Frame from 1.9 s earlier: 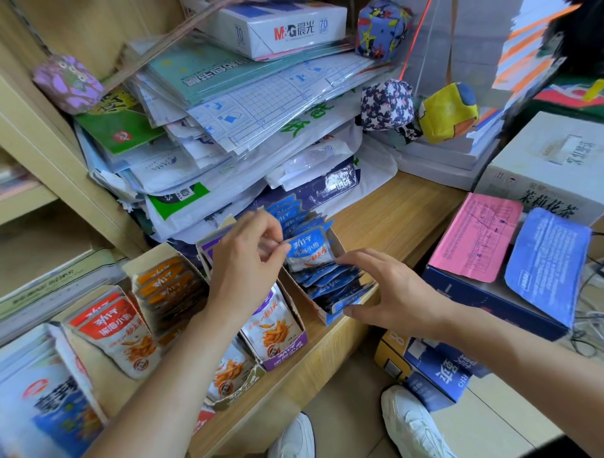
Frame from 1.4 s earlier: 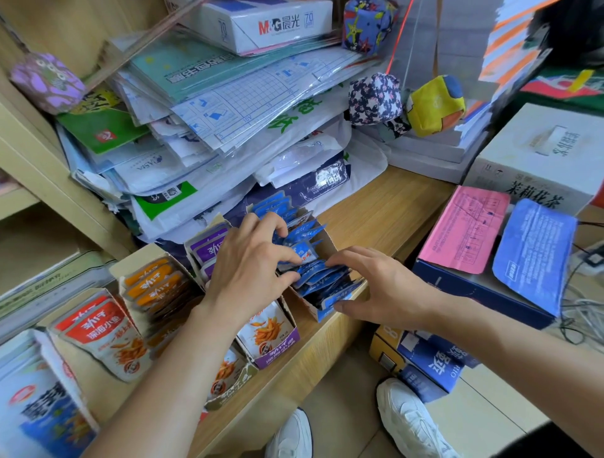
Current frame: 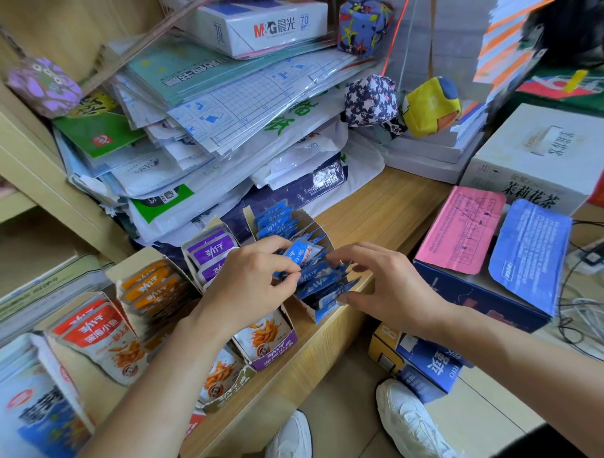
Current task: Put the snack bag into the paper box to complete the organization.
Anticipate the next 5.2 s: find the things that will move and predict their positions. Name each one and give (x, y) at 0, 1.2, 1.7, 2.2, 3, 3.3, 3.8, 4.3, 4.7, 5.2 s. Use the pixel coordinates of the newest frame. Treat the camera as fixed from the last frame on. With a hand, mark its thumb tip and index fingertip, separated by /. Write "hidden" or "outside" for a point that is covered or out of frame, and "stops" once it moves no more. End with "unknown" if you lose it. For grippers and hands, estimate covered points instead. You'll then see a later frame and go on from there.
blue and white snack packet: (303, 253) (303, 253) (310, 240) hidden hidden hidden hidden hidden hidden hidden
blue and white snack packet: hidden hidden hidden hidden hidden hidden hidden (289, 236) (283, 222) (276, 195)
left hand: (297, 274)/(297, 274) (291, 271)/(290, 256) (295, 247)/(301, 240) (295, 279)/(291, 275) (281, 271)/(280, 251) (281, 256)/(283, 252) (275, 250)/(277, 241) (275, 239)/(279, 234) (259, 232)/(264, 226) (261, 212)/(259, 210)
right hand: (338, 295)/(327, 256) (341, 250)/(331, 231) (333, 246)/(329, 234) (326, 240)/(322, 231) (324, 253)/(317, 242) (329, 257)/(322, 258) (327, 232)/(322, 224) (310, 238)/(302, 235) (311, 215)/(309, 215) (317, 191)/(320, 191)

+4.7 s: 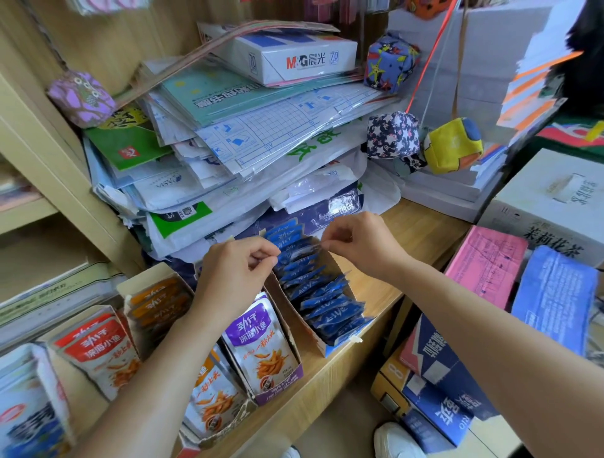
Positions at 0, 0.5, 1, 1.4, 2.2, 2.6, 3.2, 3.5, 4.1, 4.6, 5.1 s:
blue and white snack packet: (298, 248) (295, 222) (276, 243) (292, 236) (293, 250) hidden hidden hidden hidden hidden hidden
left hand: (273, 257)/(279, 252) (279, 238)/(277, 236) (270, 239)/(273, 230) (276, 248)/(286, 241) (275, 257)/(276, 250) (289, 284)/(292, 276) (296, 289)/(300, 286) (297, 286)/(304, 282) (301, 289)/(303, 286) (307, 276)/(302, 278) (301, 278)/(298, 279)
right hand: (327, 244)/(326, 244) (337, 221)/(339, 221) (323, 240)/(316, 227) (310, 235)/(304, 225) (322, 247)/(313, 237) (346, 282)/(321, 274) (351, 285)/(349, 283) (345, 275)/(346, 275) (346, 281)/(345, 278) (349, 285)/(347, 282) (333, 270)/(333, 270)

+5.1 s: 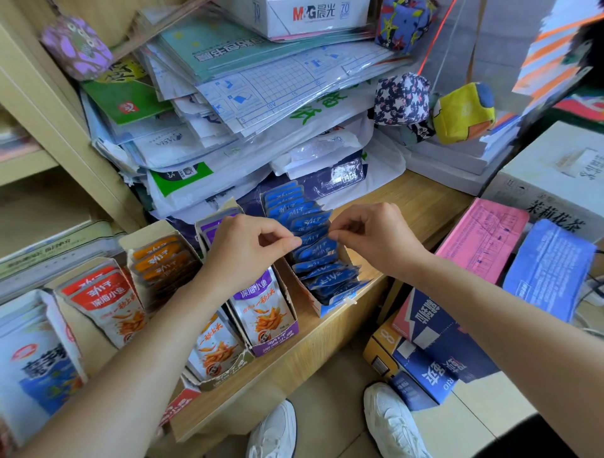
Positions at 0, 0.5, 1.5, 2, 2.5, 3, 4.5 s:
left hand: (300, 240)/(297, 241) (303, 254)/(304, 251) (323, 272)/(324, 271) (292, 264)/(293, 242) (274, 227)/(280, 214) (253, 216)/(257, 191) (225, 356)/(179, 304)
right hand: (331, 234)/(332, 234) (338, 260)/(335, 249) (358, 284)/(363, 268) (351, 238)/(346, 213) (323, 249)/(322, 203) (333, 227)/(344, 205) (264, 300)/(265, 237)

